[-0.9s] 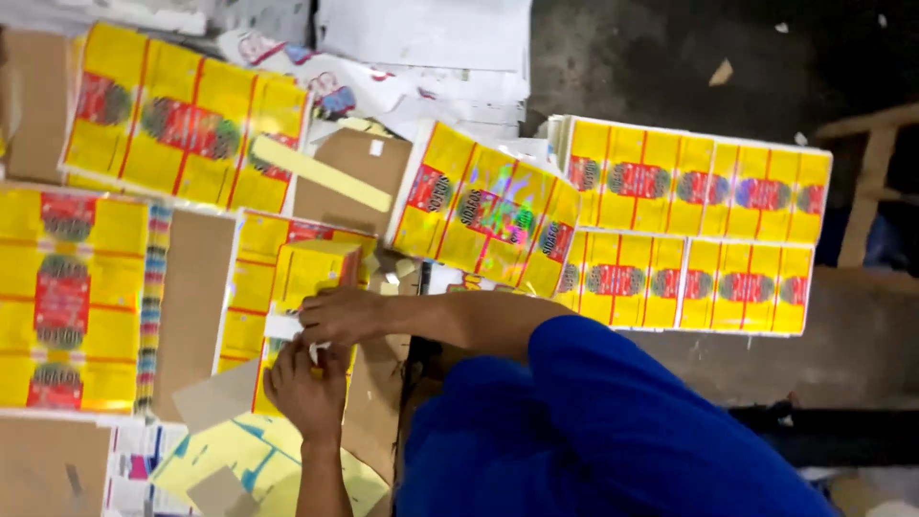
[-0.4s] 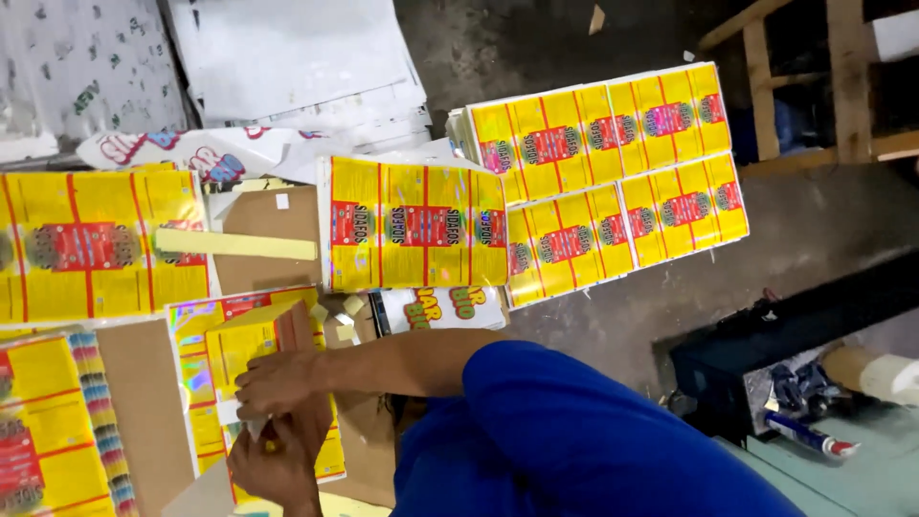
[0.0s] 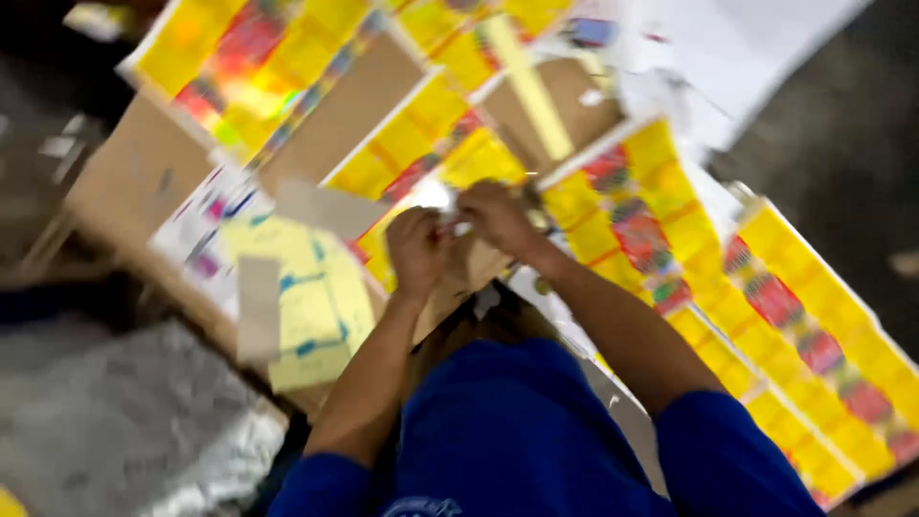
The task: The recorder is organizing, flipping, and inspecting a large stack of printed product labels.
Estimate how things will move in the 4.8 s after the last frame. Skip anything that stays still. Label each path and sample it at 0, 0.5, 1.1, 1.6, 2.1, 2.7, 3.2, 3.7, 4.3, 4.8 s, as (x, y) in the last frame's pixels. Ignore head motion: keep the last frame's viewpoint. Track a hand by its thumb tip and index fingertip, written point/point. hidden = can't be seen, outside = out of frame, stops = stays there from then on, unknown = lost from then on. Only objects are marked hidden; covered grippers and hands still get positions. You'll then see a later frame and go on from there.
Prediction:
banded stack of yellow labels: (445, 208) (423, 187) (430, 176) (426, 182) (432, 179) (438, 172) (448, 171) (442, 174) (436, 169) (427, 184)
left hand: (447, 228)/(436, 223) (435, 209)/(422, 197) (445, 195)/(433, 180) (434, 197)/(420, 182) (437, 196)/(423, 181) (436, 188)/(424, 176) (439, 169)/(423, 150) (442, 168)/(423, 155) (432, 167)/(417, 155) (396, 187)/(388, 171)
right hand: (459, 219)/(459, 212) (447, 190)/(445, 180) (451, 184)/(451, 173) (448, 187)/(451, 174) (454, 182)/(462, 168) (463, 171)/(475, 148) (463, 164)/(481, 135) (451, 169)/(469, 148) (447, 165)/(470, 146) (445, 167)/(454, 153)

